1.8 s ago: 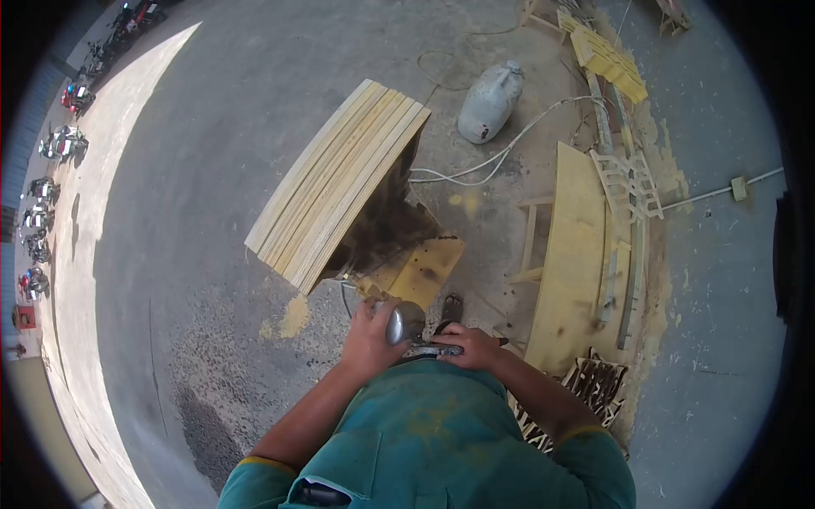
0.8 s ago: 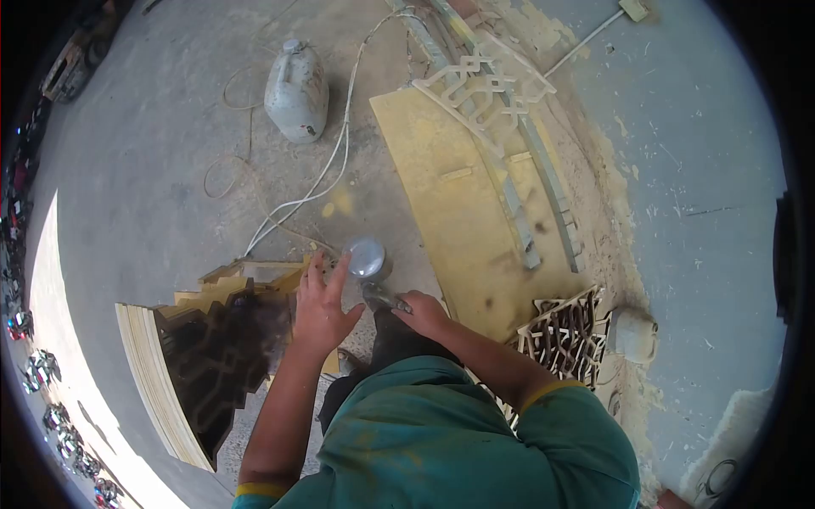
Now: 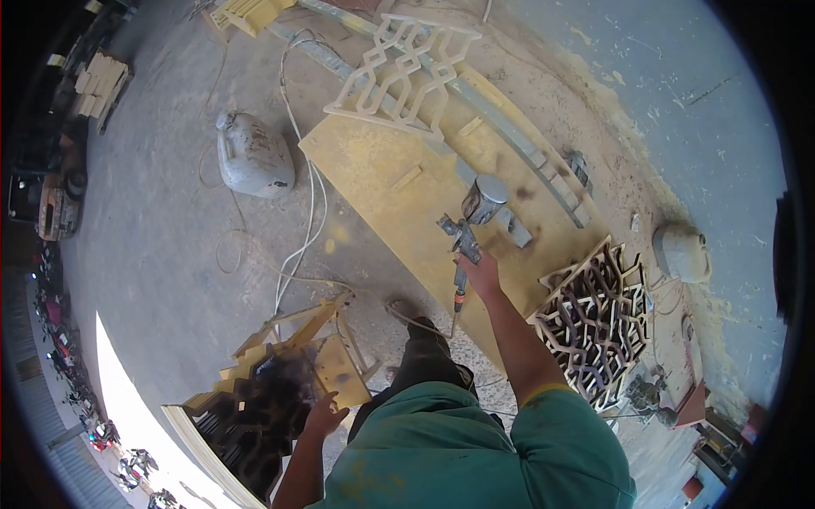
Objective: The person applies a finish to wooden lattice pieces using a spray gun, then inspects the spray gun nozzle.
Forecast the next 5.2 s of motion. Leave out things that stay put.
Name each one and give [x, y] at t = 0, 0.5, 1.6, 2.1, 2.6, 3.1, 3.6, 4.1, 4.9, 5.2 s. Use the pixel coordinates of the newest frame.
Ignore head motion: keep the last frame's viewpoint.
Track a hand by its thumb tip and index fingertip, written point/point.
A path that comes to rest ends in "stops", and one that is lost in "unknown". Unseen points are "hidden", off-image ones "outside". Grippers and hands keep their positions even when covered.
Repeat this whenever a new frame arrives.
metal spray gun with cup: [467, 234] [472, 232] [455, 247] [449, 238] [448, 237] [444, 248] stops
stack of dark-stained wooden lattice panels: [242, 433] [242, 433] [242, 433] [242, 433] [242, 433] [242, 433] [242, 433] [233, 456] [225, 439] [201, 425]
yellow wooden turntable board: [334, 372] [334, 372] [334, 372] [334, 372] [334, 372] [334, 372] [334, 372] [334, 372] [250, 413] [238, 407]
left hand: [350, 412]/[335, 393] [355, 404]/[342, 385] [350, 401]/[338, 386] [349, 402]/[338, 388] [348, 403]/[338, 390] [365, 429]/[357, 415] outside/[352, 505] outside outside outside
right hand: [459, 256]/[462, 255] [462, 252]/[465, 251] [445, 268]/[454, 267] [433, 261]/[442, 261] [429, 261]/[437, 264] [458, 308]/[475, 298] [370, 388]/[373, 372] outside outside/[256, 503] [244, 508]/[223, 497]

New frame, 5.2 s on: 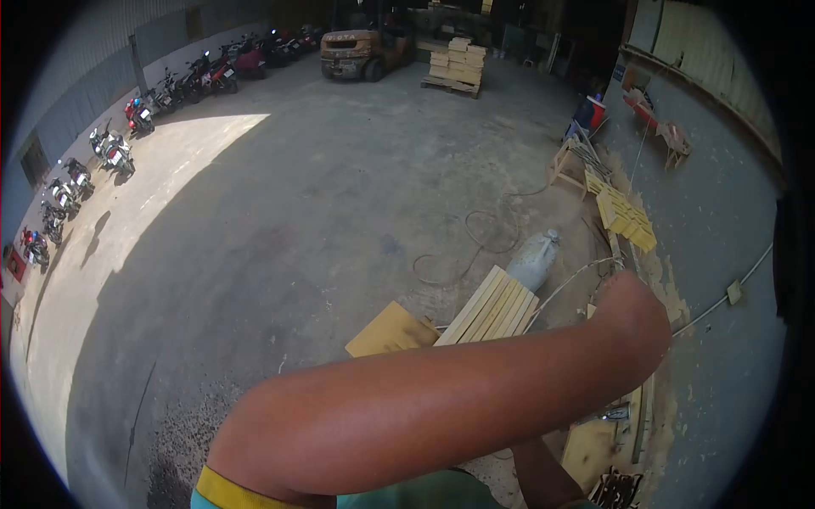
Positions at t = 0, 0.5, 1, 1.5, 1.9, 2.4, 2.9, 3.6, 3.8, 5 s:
stack of dark-stained wooden lattice panels: [490, 316] [449, 339] [443, 329] [462, 344] [466, 350] [449, 327] [436, 322] [429, 406] [432, 401] [448, 265]
yellow wooden turntable board: [395, 336] [409, 365] [412, 372] [408, 364] stops
left hand: [614, 362]/[620, 356] [349, 349]/[350, 349] [393, 344]/[391, 343] [354, 372]/[353, 366] [242, 431]/[240, 431] [260, 350]/[266, 347] [320, 318]/[322, 319] [430, 327]/[435, 345] [447, 344]/[453, 360] [467, 218]/[472, 238]
right hand: [465, 398]/[483, 367] [435, 368]/[474, 344] [431, 365]/[473, 342] [428, 358]/[473, 339] [429, 357]/[476, 345] [447, 318]/[507, 331] [436, 332]/[490, 339] [391, 388]/[454, 403] [398, 375]/[462, 391] [405, 237]/[457, 264]

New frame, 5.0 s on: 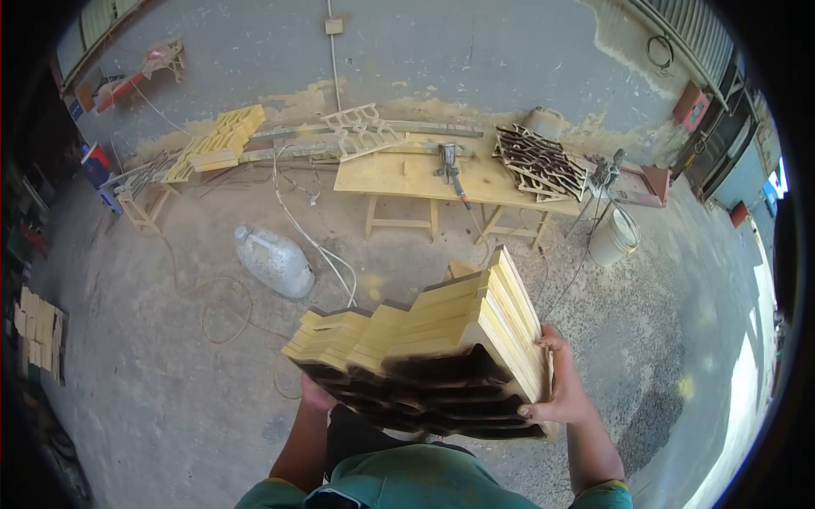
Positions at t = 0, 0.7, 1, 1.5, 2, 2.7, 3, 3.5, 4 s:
stack of dark-stained wooden lattice panels: [427, 363] [247, 208] [244, 166] [326, 121] [350, 120] stops
dark-stained wooden lattice panel: hidden hidden hidden hidden hidden [337, 98] [312, 52] [274, 58] [277, 63]
dark-stained wooden lattice panel: hidden hidden hidden hidden hidden [340, 97] [319, 50] [282, 54] [286, 57]
left hand: [312, 353]/[338, 342] [207, 267]/[222, 256] [205, 234]/[219, 223] [284, 166]/[298, 163] [311, 137]/[320, 136] [297, 112]/[303, 125] [254, 70]/[246, 79] [207, 81]/[202, 76] [222, 70]/[225, 62]
right hand: [520, 412]/[541, 339] [240, 168]/[251, 137] [242, 117]/[250, 104] [336, 78]/[336, 84] [364, 91]/[364, 102] [370, 79]/[370, 82] [376, 43]/[376, 42] [367, 39]/[368, 36] [383, 45]/[381, 45]

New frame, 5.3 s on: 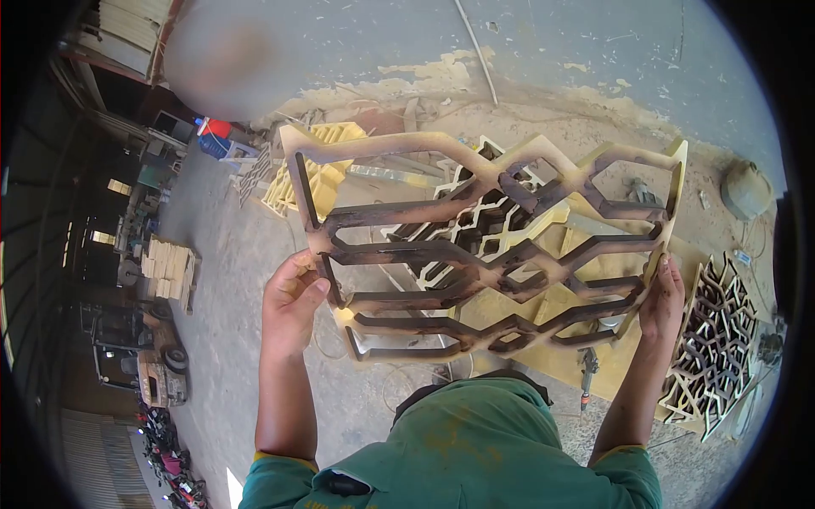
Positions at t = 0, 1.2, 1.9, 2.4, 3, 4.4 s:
dark-stained wooden lattice panel: [490, 257] [506, 254] [479, 294] [383, 350] [379, 375] [467, 213]
dark-stained wooden lattice panel: [499, 262] [481, 256] [534, 250] [525, 251] [514, 274] [715, 346]
left hand: [325, 280]/[324, 249] [310, 286]/[314, 268] [313, 314]/[316, 302] [322, 327]/[324, 305] [324, 351]/[325, 339] [418, 181]/[419, 181]
right hand: [663, 261]/[657, 250] [682, 279]/[675, 258] [674, 320]/[677, 292] [501, 401]/[511, 383] [521, 356]/[525, 341] [563, 346]/[562, 346]

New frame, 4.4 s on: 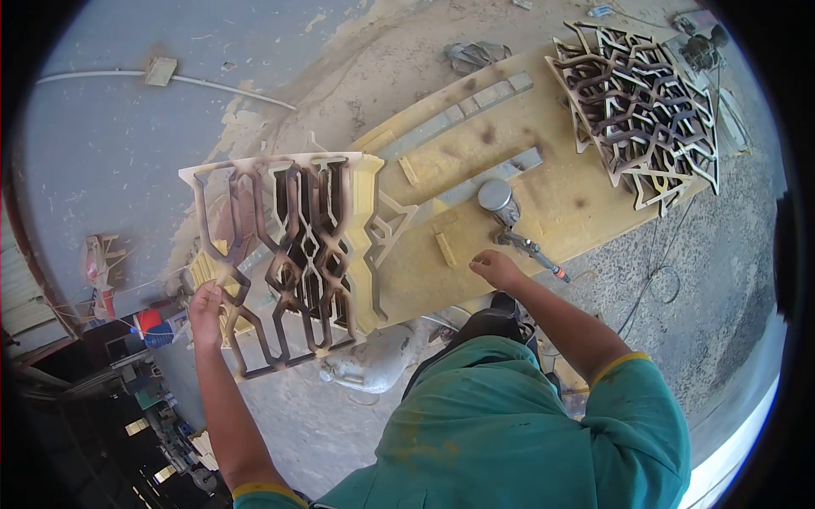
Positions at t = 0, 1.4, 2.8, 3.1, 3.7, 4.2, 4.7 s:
stack of dark-stained wooden lattice panels: [318, 248] [318, 248] [318, 248] [318, 248] [322, 241] [324, 237] [324, 232]
dark-stained wooden lattice panel: [274, 265] [259, 317] [296, 253] [315, 241] [309, 235] [306, 232] [301, 228]
dark-stained wooden lattice panel: [634, 112] [663, 97] [612, 153] stops
left hand: [216, 288]/[221, 284] [221, 357]/[222, 355] [246, 255]/[253, 253] [258, 240]/[262, 235] [262, 251]/[278, 249] [265, 240]/[282, 241] [281, 246]/[301, 246]
right hand: [472, 267]/[477, 264] [636, 140]/[628, 158] [412, 278]/[418, 278] [370, 284]/[377, 271] [331, 289]/[354, 264] [344, 278]/[366, 258] [360, 278]/[383, 277]

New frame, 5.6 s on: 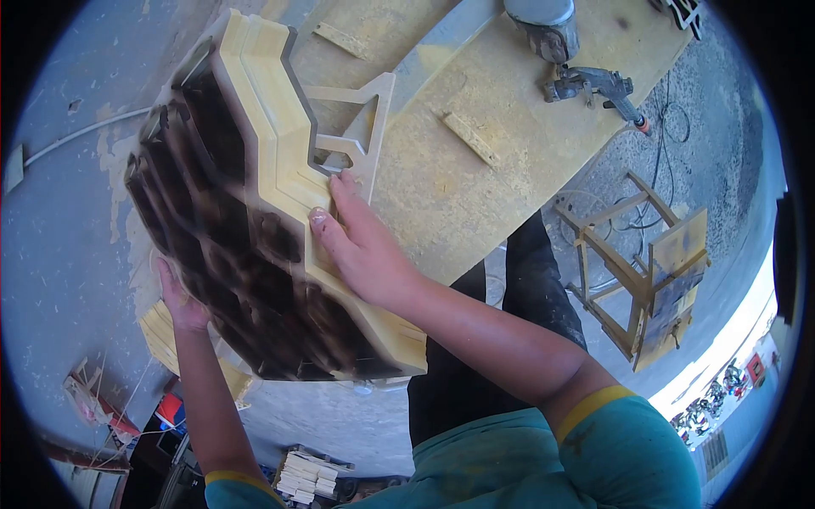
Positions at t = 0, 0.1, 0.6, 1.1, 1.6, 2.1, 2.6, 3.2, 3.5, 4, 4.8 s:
metal spray gun with cup: [576, 79] [576, 79] [576, 79] [576, 79] [576, 79] [576, 79] [571, 79] [565, 86] [576, 103] outside outside
dark-stained wooden lattice panel: [229, 232] [232, 229] [230, 229] [234, 229] [234, 241] [230, 232] [230, 249] stops
left hand: [159, 260]/[190, 237] [160, 260]/[189, 236] [163, 255]/[178, 232] [166, 259]/[183, 236] [139, 251]/[164, 224] [133, 233]/[167, 219] [201, 382]/[207, 368] [510, 368]/[494, 381] [515, 362]/[502, 378] [521, 365]/[514, 372] [570, 337]/[565, 345]
right hand: [318, 219]/[342, 180] [318, 217]/[341, 180] [324, 212]/[342, 179] [318, 211]/[342, 177] [297, 204]/[311, 139] [278, 167]/[290, 114] [604, 84]/[616, 49] [599, 106]/[594, 92] [609, 130]/[599, 123] [627, 29]/[584, 8] outside

